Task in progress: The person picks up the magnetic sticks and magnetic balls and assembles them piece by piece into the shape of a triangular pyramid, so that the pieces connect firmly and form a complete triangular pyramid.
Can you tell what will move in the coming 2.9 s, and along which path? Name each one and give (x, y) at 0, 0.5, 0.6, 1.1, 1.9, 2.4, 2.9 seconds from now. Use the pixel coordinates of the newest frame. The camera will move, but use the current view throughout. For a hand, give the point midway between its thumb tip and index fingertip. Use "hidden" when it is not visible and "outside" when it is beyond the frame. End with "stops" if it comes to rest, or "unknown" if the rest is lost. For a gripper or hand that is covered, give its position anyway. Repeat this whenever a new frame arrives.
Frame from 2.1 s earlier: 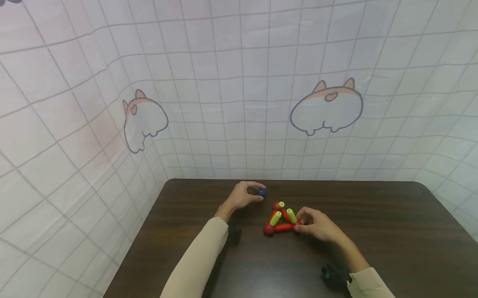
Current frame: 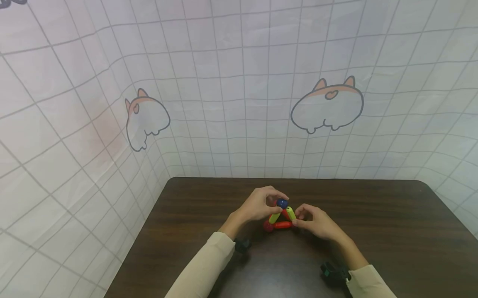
left hand: (282, 203) (279, 205) (279, 205) (278, 203) (266, 222) (263, 221) (263, 220)

